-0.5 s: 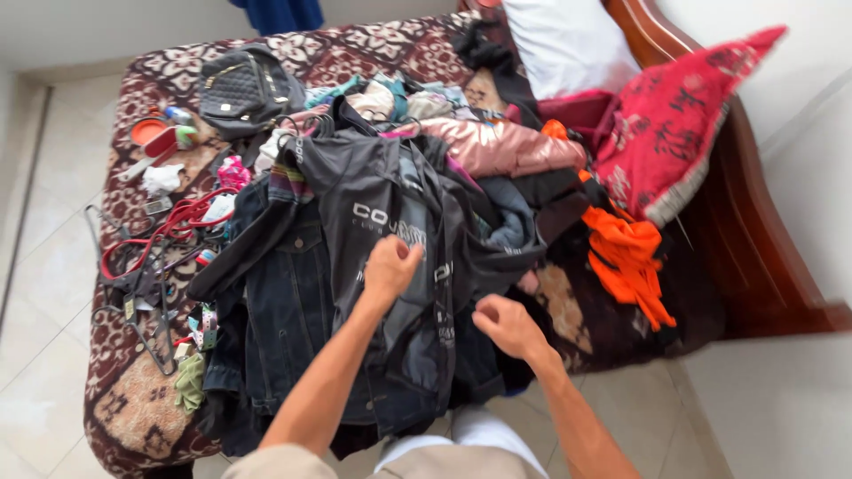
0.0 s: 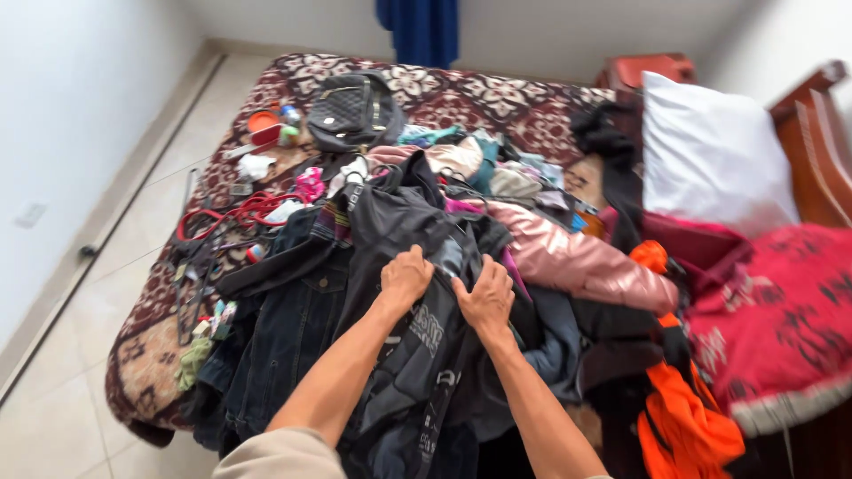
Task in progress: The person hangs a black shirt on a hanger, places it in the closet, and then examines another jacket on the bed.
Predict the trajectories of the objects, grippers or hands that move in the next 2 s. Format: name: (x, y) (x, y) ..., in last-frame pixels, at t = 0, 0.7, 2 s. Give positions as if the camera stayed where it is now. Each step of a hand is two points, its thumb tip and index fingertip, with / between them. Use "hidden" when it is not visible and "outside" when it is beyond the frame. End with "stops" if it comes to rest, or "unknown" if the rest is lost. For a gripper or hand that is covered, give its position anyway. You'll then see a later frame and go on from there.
black printed shirt on a hanger: (415, 286) (408, 412) outside
left hand: (425, 259)/(413, 259) (345, 323)/(330, 272) outside
right hand: (458, 278)/(481, 259) (487, 309)/(495, 296) unknown

